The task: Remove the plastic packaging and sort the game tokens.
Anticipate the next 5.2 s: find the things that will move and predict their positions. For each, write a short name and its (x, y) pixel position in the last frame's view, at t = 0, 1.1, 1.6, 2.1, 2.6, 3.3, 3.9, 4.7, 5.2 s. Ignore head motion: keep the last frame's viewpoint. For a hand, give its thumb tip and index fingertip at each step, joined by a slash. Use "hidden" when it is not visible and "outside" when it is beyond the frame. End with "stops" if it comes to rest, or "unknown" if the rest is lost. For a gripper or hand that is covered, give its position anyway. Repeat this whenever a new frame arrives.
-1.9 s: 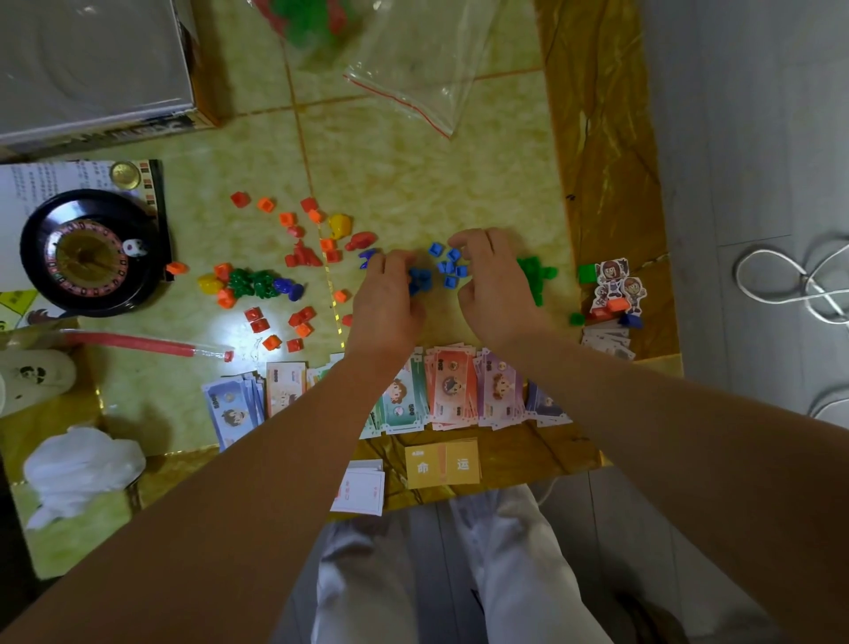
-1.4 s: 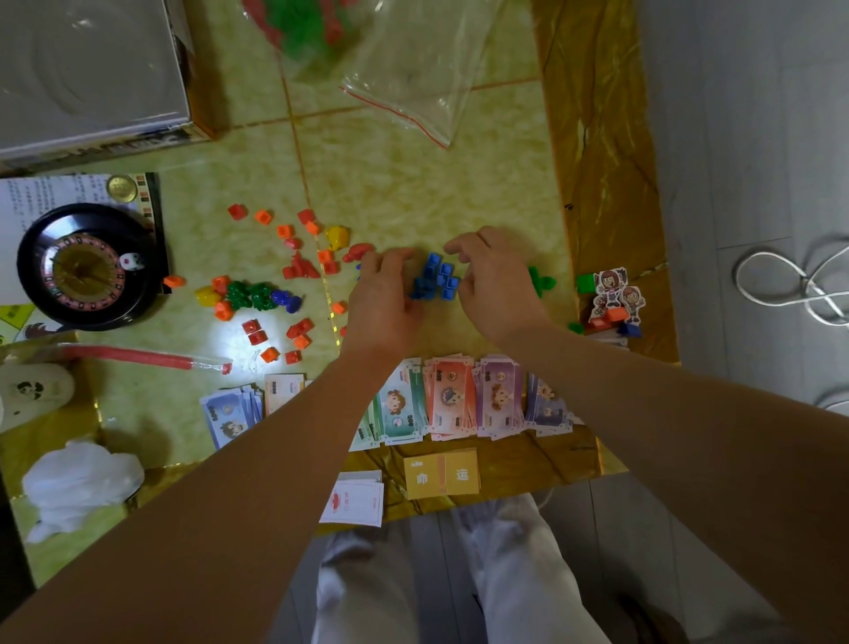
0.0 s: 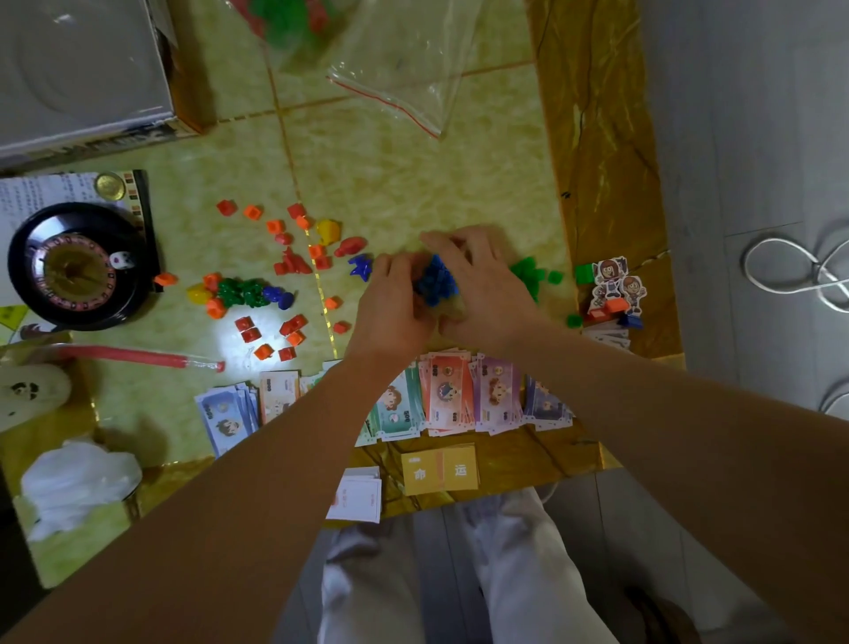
blue house tokens: (435, 281) (416, 298) (437, 291) (434, 291) stops
red house tokens: (281, 285) (281, 285) (281, 285) (281, 285) (281, 285) (275, 267) (265, 293) (261, 291) (269, 301)
yellow figure pawn: (328, 231) (328, 231) (328, 231) (328, 231) (328, 231) (321, 229) (274, 235) (245, 244) (241, 247)
dark blue figure pawn: (359, 267) (359, 267) (359, 267) (359, 267) (359, 267) (323, 265) (302, 269) (299, 279) (307, 277)
red figure pawn: (350, 247) (350, 247) (350, 247) (350, 247) (350, 247) (323, 247) (297, 254) (277, 272) hidden
left hand: (417, 308)/(420, 257) (391, 321)/(388, 304) (410, 306)/(405, 272) (373, 322)/(376, 296) (346, 340)/(328, 323) (282, 323)/(264, 310) (231, 312)/(194, 287) (209, 243)/(200, 189) (225, 237)/(218, 231)
right hand: (445, 320)/(427, 239) (423, 308)/(417, 270) (460, 318)/(448, 259) (430, 307)/(432, 262) (375, 299)/(379, 268) (342, 272)/(341, 223) (313, 268)/(311, 229) (280, 237)/(259, 207) (261, 229)/(259, 222)

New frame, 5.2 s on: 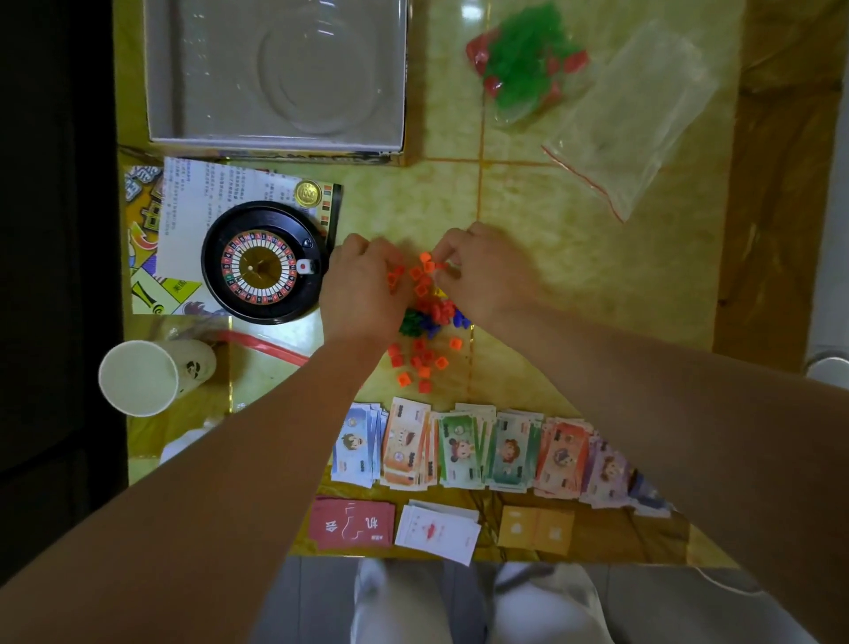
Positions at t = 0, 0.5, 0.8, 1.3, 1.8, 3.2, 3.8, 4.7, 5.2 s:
orange house tokens: (422, 289) (424, 285) (423, 286) (405, 282) (406, 295) (391, 327) (418, 354) (435, 356) (426, 372)
left hand: (404, 268)/(395, 258) (413, 267)/(409, 258) (408, 275)/(402, 267) (350, 231)/(373, 252) (396, 267)/(371, 262) (362, 304)/(351, 277) (323, 284)/(323, 311) (408, 363)/(395, 357) (373, 366)/(391, 369)
right hand: (436, 267)/(434, 259) (437, 268)/(432, 256) (433, 268)/(430, 258) (436, 242)/(435, 246) (440, 223)/(444, 240) (424, 264)/(426, 280) (459, 296)/(454, 322) (458, 337)/(462, 342) (466, 347)/(457, 374)

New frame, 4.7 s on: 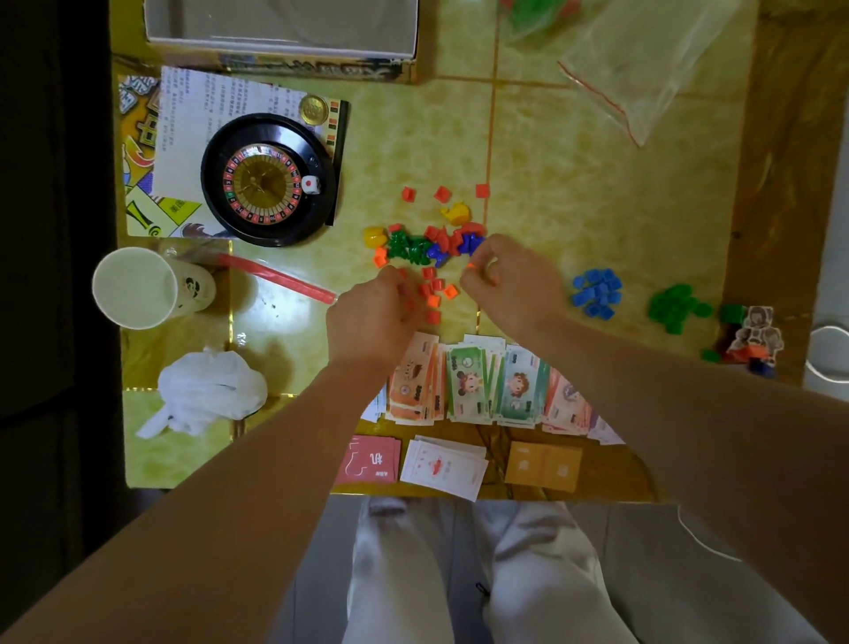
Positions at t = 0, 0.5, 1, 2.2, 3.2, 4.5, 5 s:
orange house tokens: (444, 285) (436, 296) (442, 294) (385, 255) (399, 256) (525, 246) (466, 318)
red house tokens: (435, 252) (435, 252) (435, 252) (435, 252) (435, 252) (425, 199) (414, 242)
green figure pawns: (409, 247) (409, 247) (409, 247) (409, 247) (415, 222) (369, 217) (361, 205)
dark blue figure pawn: (470, 243) (470, 243) (470, 243) hidden hidden (417, 224) (415, 221)
left hand: (417, 290)/(403, 286) (381, 287)/(401, 286) (443, 285)/(418, 286) (399, 251)/(370, 245) (364, 253)/(355, 251) (422, 223)/(435, 217) (379, 285)/(401, 308)
right hand: (469, 264)/(472, 271) (478, 272)/(468, 298) (453, 277)/(459, 279) (430, 233)/(404, 249) (391, 242)/(386, 228) (524, 228)/(510, 245) (457, 324)/(446, 342)

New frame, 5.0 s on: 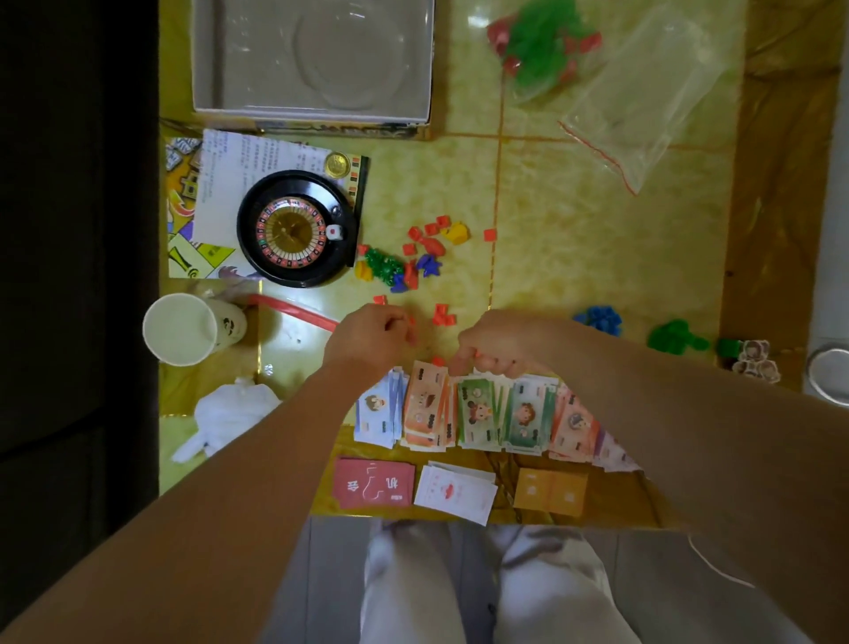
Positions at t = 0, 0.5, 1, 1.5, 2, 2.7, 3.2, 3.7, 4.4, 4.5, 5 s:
orange house tokens: (475, 353) (466, 318) (463, 305) (487, 286) (512, 268) (502, 292) (510, 294) (504, 294) stops
red house tokens: (427, 285) (427, 290) (419, 263) (428, 241) (401, 258) stops
yellow figure pawn: (458, 234) (458, 234) (458, 234) (454, 232) (412, 225) stops
dark blue figure pawn: (428, 266) (428, 266) (428, 266) (421, 258) (418, 256) (412, 260) stops
dark blue figure pawn: (398, 283) (398, 283) (395, 275) (377, 276) (360, 278) stops
left hand: (394, 323)/(415, 344) (400, 319)/(411, 317) (403, 302)/(417, 300) (415, 279)/(424, 286) (445, 268)/(438, 289) (472, 307)/(490, 284) (479, 311)/(496, 286) (482, 313)/(477, 275) (501, 353)/(477, 336) (499, 356)/(477, 338) (484, 317)/(467, 295)
right hand: (466, 359)/(456, 376) (454, 322)/(434, 328) (455, 294)/(435, 300) (489, 227)/(476, 232) (502, 259)/(485, 267) (531, 299)/(514, 284) (540, 309)/(522, 258) (544, 313)/(538, 263) (547, 313)/(549, 306) (540, 321)/(542, 322) (546, 311)/(541, 269)

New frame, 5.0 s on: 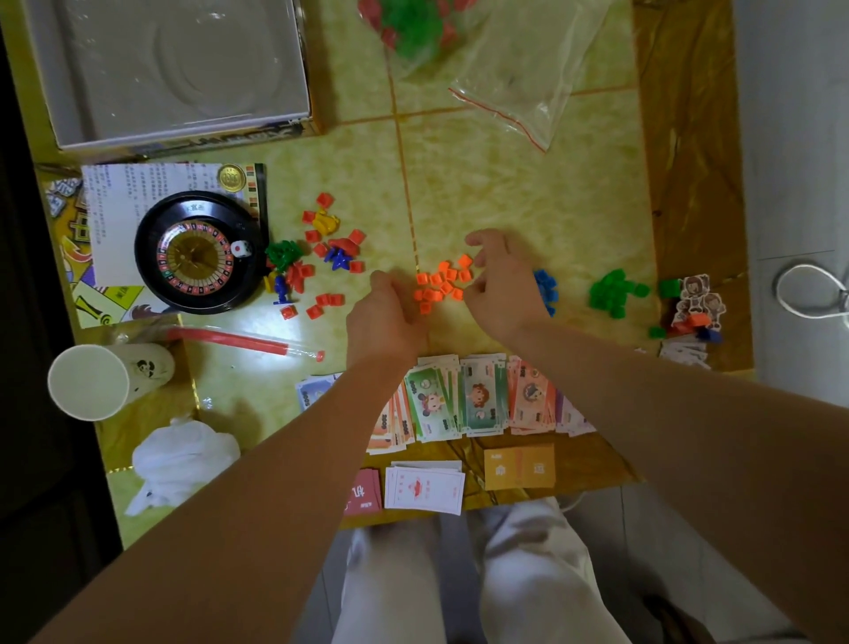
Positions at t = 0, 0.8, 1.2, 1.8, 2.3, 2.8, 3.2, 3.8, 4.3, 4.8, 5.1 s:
orange house tokens: (442, 283) (433, 288) (428, 284) (421, 277) stops
red house tokens: (314, 263) (314, 263) (313, 263) (308, 274) (320, 272) (318, 276) (301, 288) (288, 295) (300, 273) (305, 272) (294, 242)
left hand: (417, 306)/(396, 286) (407, 289)/(400, 275) (354, 292)/(358, 280) (301, 310)/(291, 287) (303, 317)/(300, 292) (303, 301)/(304, 293) (259, 298)/(255, 283) (251, 300)/(266, 307) (295, 282)/(291, 291) (249, 289)/(271, 311) (233, 279)/(262, 278)
right hand: (477, 287)/(466, 245) (448, 303)/(432, 273) (429, 294)/(420, 292) (357, 257)/(341, 227) (362, 263)/(355, 244) (349, 264)/(356, 254) (372, 267)/(354, 268) (316, 303)/(331, 297) (358, 262)/(339, 280) (310, 269)/(319, 261) (315, 240)/(335, 266)

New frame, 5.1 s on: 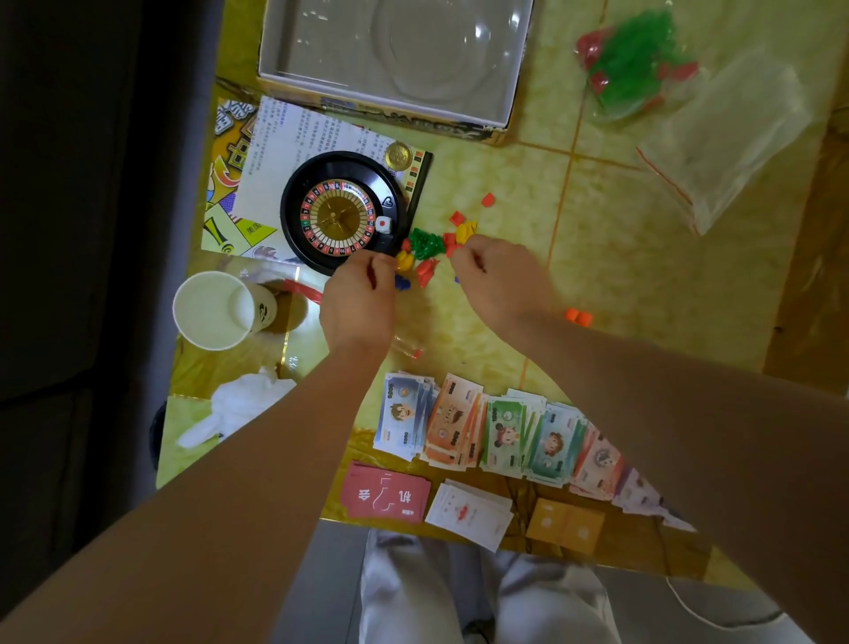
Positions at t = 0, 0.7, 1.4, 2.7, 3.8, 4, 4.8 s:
red house tokens: (451, 243) (458, 228) (461, 239) (530, 224) (495, 206) (501, 206) (524, 290)
black toy roulette wheel: (344, 212) (332, 188) stops
left hand: (374, 256)/(394, 262) (383, 224)/(400, 228) (388, 224)/(394, 249) (443, 271)/(439, 261) (436, 209)/(444, 187) (423, 223)/(445, 190) (400, 229)/(410, 263)
right hand: (464, 246)/(472, 277) (494, 213)/(497, 236) (449, 248)/(448, 238) (534, 218)/(520, 225) (486, 207)/(489, 191) (490, 200)/(494, 199) (507, 259)/(501, 294)

